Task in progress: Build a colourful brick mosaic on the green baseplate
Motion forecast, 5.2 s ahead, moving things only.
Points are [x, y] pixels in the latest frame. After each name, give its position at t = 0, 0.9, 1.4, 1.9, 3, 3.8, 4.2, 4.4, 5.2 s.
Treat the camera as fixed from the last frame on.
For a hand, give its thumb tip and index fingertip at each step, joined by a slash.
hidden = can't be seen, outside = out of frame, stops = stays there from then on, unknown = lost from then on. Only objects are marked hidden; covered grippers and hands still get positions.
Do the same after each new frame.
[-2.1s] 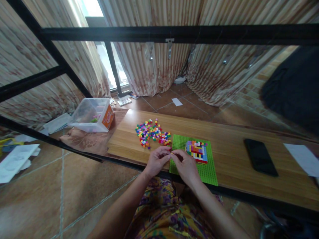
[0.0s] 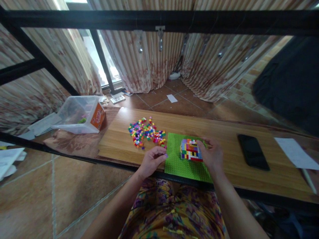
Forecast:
small lavender brick: [166, 155] [168, 156] [181, 158] [200, 145] [199, 142] [198, 142] hidden hidden hidden
small red brick: hidden hidden [163, 148] [163, 148] [163, 148] [163, 148] [164, 148] [165, 149] [170, 150]
small red brick: hidden hidden [162, 150] [162, 150] [162, 150] [162, 150] [164, 151] [165, 151] [170, 153]
left hand: [168, 157]/[166, 153] [170, 157]/[168, 153] [182, 159]/[179, 155] [181, 158]/[180, 148] [179, 159]/[181, 151] [178, 160]/[181, 151] [167, 153]/[169, 147] [165, 149]/[164, 144] [171, 152]/[169, 146]
right hand: [198, 141]/[200, 139] [193, 154]/[189, 150] [183, 160]/[180, 158] [203, 146]/[199, 145] [200, 142]/[199, 139] [198, 143]/[195, 140] [207, 139]/[199, 138] [201, 139]/[195, 139] [199, 150]/[194, 147]

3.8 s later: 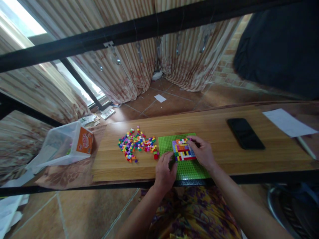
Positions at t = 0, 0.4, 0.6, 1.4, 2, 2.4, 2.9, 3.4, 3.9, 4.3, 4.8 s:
small red brick: [156, 155] [157, 156] [158, 157] [160, 159] [174, 167] [191, 155] [188, 141] [188, 141] [188, 138] [187, 139] [189, 141]
small red brick: [156, 158] [157, 159] [158, 160] [160, 162] [172, 168] [175, 163] [165, 160] [165, 161] [165, 161] [166, 161] [164, 163]
left hand: [174, 163]/[175, 154] [161, 160]/[161, 154] [158, 156]/[157, 151] [160, 161]/[160, 154] [177, 171]/[175, 170] [177, 166]/[176, 168] [166, 163]/[166, 164] [166, 163]/[167, 164] [166, 163]/[168, 164] [166, 163]/[168, 165] [166, 163]/[166, 162]
right hand: [188, 141]/[186, 138] [195, 136]/[190, 135] [190, 137]/[186, 137] [188, 152]/[183, 149] [177, 167]/[175, 168] [192, 157]/[189, 156] [190, 142]/[187, 142] [189, 142]/[190, 140] [188, 137]/[187, 138] [187, 138]/[186, 140] [201, 143]/[195, 142]

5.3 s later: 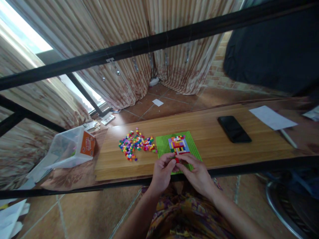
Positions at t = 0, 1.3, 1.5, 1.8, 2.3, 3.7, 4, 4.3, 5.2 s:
small red brick: [177, 160] [184, 138] [185, 137] [184, 137] [183, 137] [183, 137] [183, 137] [183, 137] hidden
small lime green brick: hidden hidden hidden hidden hidden hidden [177, 151] [185, 156] [186, 138]
left hand: [178, 159]/[177, 156] [168, 160]/[169, 156] [168, 160]/[169, 156] [168, 160]/[169, 156] [168, 160]/[170, 156] [156, 153]/[159, 153] [177, 159]/[178, 153] [186, 157]/[183, 151] [173, 141]/[171, 135]
right hand: [178, 164]/[174, 159] [185, 140]/[184, 138] [186, 137]/[184, 138] [184, 137]/[184, 137] [184, 137]/[183, 137] [192, 147]/[191, 146] [181, 158]/[176, 154] [186, 158]/[183, 157] [186, 140]/[184, 138]

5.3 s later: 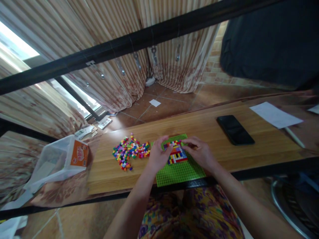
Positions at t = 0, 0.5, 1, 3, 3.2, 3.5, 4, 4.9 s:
left hand: [171, 146]/[169, 139] [181, 143]/[181, 138] [182, 143]/[182, 142] [147, 163]/[149, 158] [133, 165]/[137, 158] [136, 161]/[138, 157] [136, 160]/[137, 156] [147, 166]/[144, 163]
right hand: [182, 146]/[180, 143] [183, 146]/[179, 142] [182, 146]/[179, 142] [201, 153]/[198, 150] [202, 152]/[200, 149] [200, 153]/[199, 150] [199, 154]/[200, 150] [196, 154]/[195, 151]

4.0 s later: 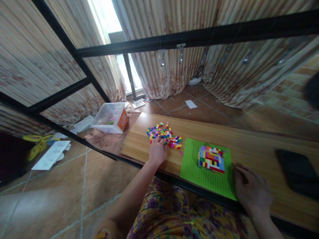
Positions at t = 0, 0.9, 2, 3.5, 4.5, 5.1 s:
small dark green brick: hidden hidden [205, 175] [211, 167] [204, 145] [204, 144]
left hand: [165, 145]/[166, 142] [179, 155]/[177, 150] [189, 164]/[187, 168] [214, 170]/[209, 167] [203, 147]/[205, 144] [201, 146]/[206, 145]
right hand: [236, 172]/[236, 169] [238, 170]/[235, 166] [206, 177]/[202, 177] [212, 174]/[209, 170] [233, 154]/[227, 152] [207, 144]/[203, 145]

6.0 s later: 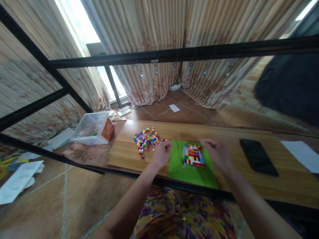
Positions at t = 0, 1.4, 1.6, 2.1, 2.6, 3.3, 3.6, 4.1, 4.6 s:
small yellow brick: hidden hidden hidden [172, 142] [185, 146] stops
left hand: [169, 148]/[174, 147] [160, 145]/[163, 142] [164, 144]/[165, 143] [172, 143]/[174, 144] [186, 147]/[187, 147] [184, 147]/[185, 141] [187, 143]/[189, 146] [187, 144]/[190, 148] [171, 146]/[174, 144]
right hand: [202, 142]/[200, 142] [218, 160]/[216, 160] stops

